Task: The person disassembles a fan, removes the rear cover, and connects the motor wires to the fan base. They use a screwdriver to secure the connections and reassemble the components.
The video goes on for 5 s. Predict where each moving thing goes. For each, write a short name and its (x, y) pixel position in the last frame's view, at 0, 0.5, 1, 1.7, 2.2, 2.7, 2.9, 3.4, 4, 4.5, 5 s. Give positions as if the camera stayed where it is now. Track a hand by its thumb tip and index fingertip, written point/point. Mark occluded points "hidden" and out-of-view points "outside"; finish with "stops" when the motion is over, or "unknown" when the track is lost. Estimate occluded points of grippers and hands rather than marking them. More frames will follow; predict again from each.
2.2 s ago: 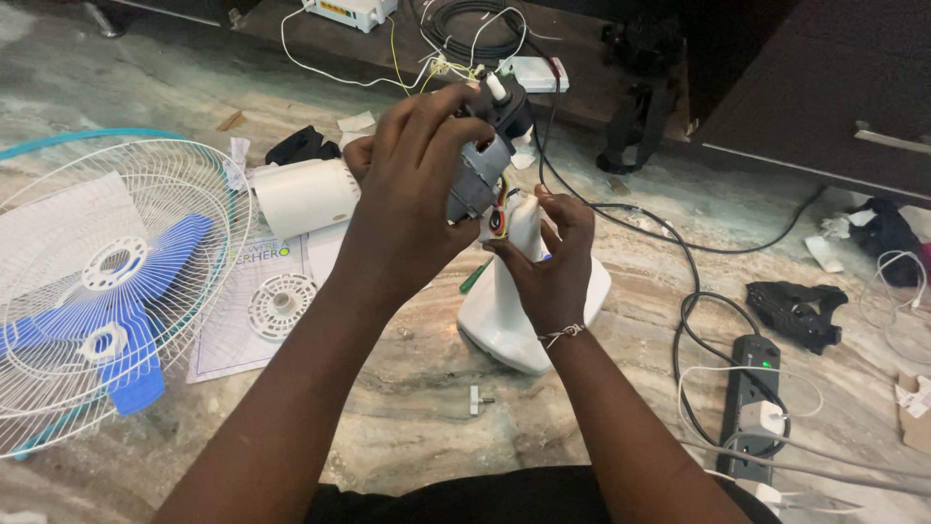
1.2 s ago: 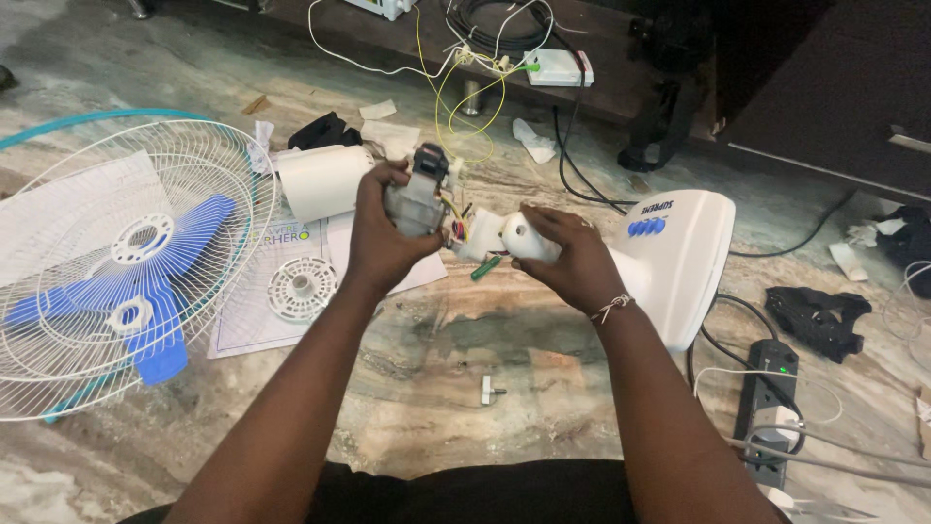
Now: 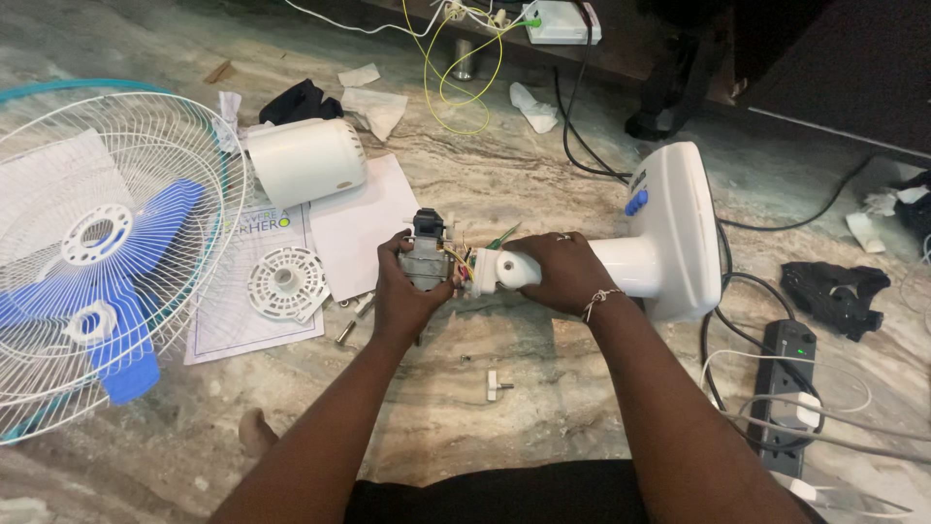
short metal pivot bolt: (346, 333) (346, 333) (346, 333) (346, 333) (346, 333) (346, 333) (346, 333) hidden hidden (500, 268) (499, 270)
right hand: (523, 292)/(509, 250) (521, 296)/(507, 249) (519, 299)/(502, 250) (507, 303)/(498, 256) (508, 305)/(499, 253) (496, 294)/(501, 238) (470, 277)/(466, 242) (336, 339)/(337, 339) (326, 332)/(319, 320) (510, 259)/(509, 247) (502, 273)/(497, 262)

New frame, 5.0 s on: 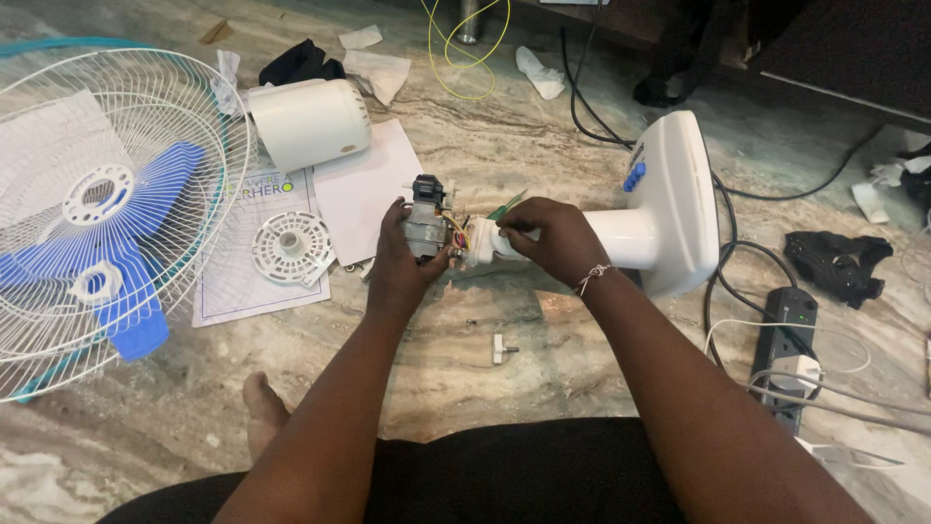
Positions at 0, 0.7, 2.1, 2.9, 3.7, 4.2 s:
grey metal fan motor: (425, 224) (427, 224) (419, 245) (430, 266) (413, 220) (402, 215)
white fan base with stand: (646, 226) (646, 226) (665, 203) (675, 216) (667, 235) (648, 217)
left hand: (449, 254)/(405, 210) (451, 252)/(401, 201) (440, 206)/(425, 240) (375, 210)/(420, 241) (343, 155)/(402, 189) (330, 146)/(386, 186)
right hand: (507, 232)/(502, 222) (501, 233)/(506, 223) (534, 252)/(509, 188) (536, 265)/(517, 205) (523, 253)/(510, 199) (503, 255)/(493, 203)

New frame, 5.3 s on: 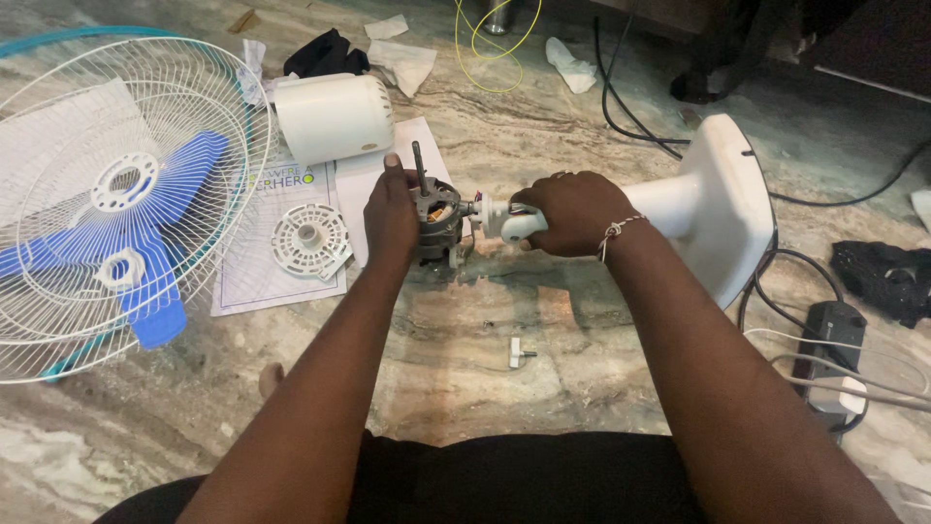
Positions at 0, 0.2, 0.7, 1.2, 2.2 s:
grey metal fan motor: (435, 220) (436, 218) (422, 209) (432, 207) (446, 202)
left hand: (391, 156)/(417, 182) (425, 162)/(424, 184) (506, 245)/(520, 175) (520, 237)/(523, 171) (526, 212)/(528, 194)
right hand: (525, 250)/(519, 215) (525, 240)/(522, 205) (532, 233)/(528, 187) (541, 235)/(532, 169) (530, 214)/(542, 197)

